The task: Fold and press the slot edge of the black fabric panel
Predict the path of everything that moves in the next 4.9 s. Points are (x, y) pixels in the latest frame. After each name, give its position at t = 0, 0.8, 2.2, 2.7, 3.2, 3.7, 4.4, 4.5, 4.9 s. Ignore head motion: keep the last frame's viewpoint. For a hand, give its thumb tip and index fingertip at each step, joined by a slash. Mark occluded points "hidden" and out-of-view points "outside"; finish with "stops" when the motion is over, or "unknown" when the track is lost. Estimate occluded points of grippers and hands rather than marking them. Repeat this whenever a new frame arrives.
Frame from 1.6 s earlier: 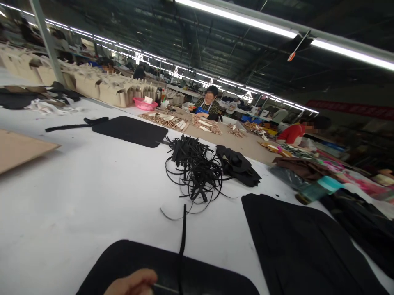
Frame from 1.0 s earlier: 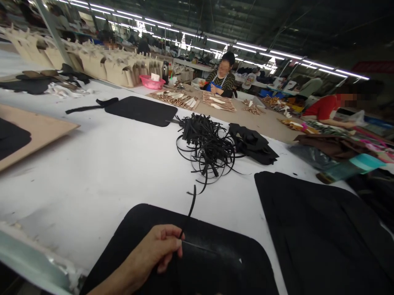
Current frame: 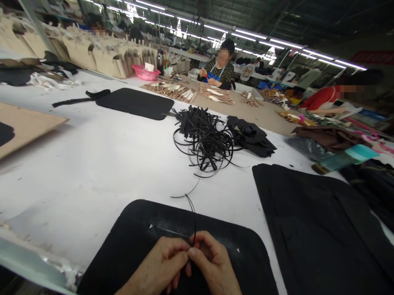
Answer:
narrow black fabric strip: (193, 239) (189, 238) (189, 239) (192, 239) (191, 239) (192, 241) (218, 244) (229, 241) (221, 243)
narrow black fabric strip: (192, 239) (188, 238) (187, 239) (190, 239) (188, 239) (190, 241) (165, 242) (149, 238) (111, 243)
left hand: (194, 249)/(191, 273) (191, 251)/(188, 270) (194, 250)/(189, 266) (194, 250)/(189, 269) (190, 244)/(186, 270) (192, 255)/(188, 271) (172, 234)/(175, 243) (160, 225)/(163, 233) (116, 221)/(122, 214)
right hand: (190, 249)/(189, 248) (188, 244)/(190, 249) (189, 243)/(188, 252) (191, 243)/(187, 251) (190, 243)/(187, 253) (190, 246)/(194, 255) (216, 245)/(218, 258) (227, 241)/(229, 254) (221, 243)/(222, 251)

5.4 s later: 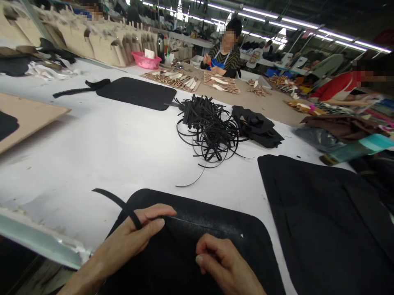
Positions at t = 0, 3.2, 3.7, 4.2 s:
right hand: (199, 258)/(200, 266) (252, 239)/(257, 254) (250, 238)/(256, 254) (247, 238)/(253, 253)

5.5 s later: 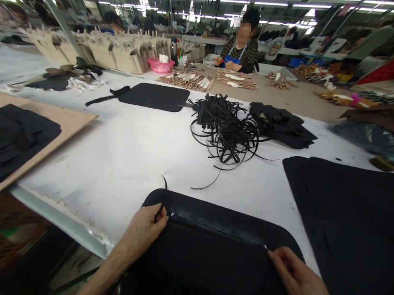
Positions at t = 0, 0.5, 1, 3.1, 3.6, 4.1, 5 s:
narrow black fabric strip: (217, 236) (218, 236) (218, 236) (214, 231) (212, 231) (226, 236) (219, 234)
narrow black fabric strip: (158, 215) (159, 215) (159, 214) hidden hidden (180, 220) (217, 276)

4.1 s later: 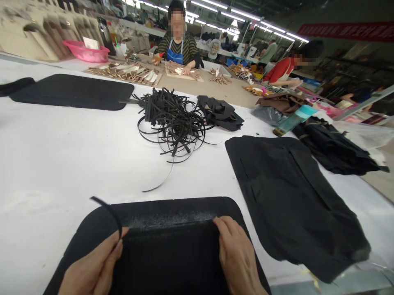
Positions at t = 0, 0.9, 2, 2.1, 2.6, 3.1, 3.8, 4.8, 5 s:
narrow black fabric strip: (120, 235) (170, 270) (75, 279) (67, 283) (119, 285) (136, 284) (165, 253) (171, 212) (172, 210)
left hand: (121, 255)/(130, 234) (153, 257)/(175, 242) (105, 274)/(133, 252) (105, 275)/(131, 254) (110, 276)/(136, 252) (124, 276)/(149, 252) (138, 269)/(136, 280) (126, 217)/(115, 232) (127, 216)/(113, 231)
right hand: (223, 231)/(212, 223) (186, 238)/(177, 226) (226, 245)/(214, 227) (229, 245)/(219, 228) (199, 285)/(196, 255) outside/(180, 272) (216, 233)/(211, 236) (215, 207)/(216, 215) (214, 207)/(217, 216)

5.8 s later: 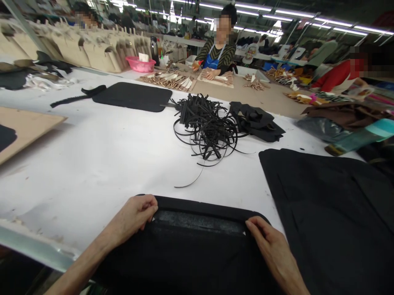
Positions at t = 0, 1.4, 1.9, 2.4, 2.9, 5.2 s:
narrow black fabric strip: (201, 213) (202, 216) (202, 216) (201, 219) (199, 221) (194, 221)
left hand: (158, 208)/(155, 214) (153, 211)/(150, 215) (154, 211)/(152, 215) (153, 214)/(150, 216) (155, 212)/(149, 220) (141, 212)/(139, 218)
right hand: (247, 221)/(248, 230) (245, 223)/(247, 232) (246, 223)/(248, 234) (246, 226)/(248, 237) (243, 228)/(246, 234) unknown

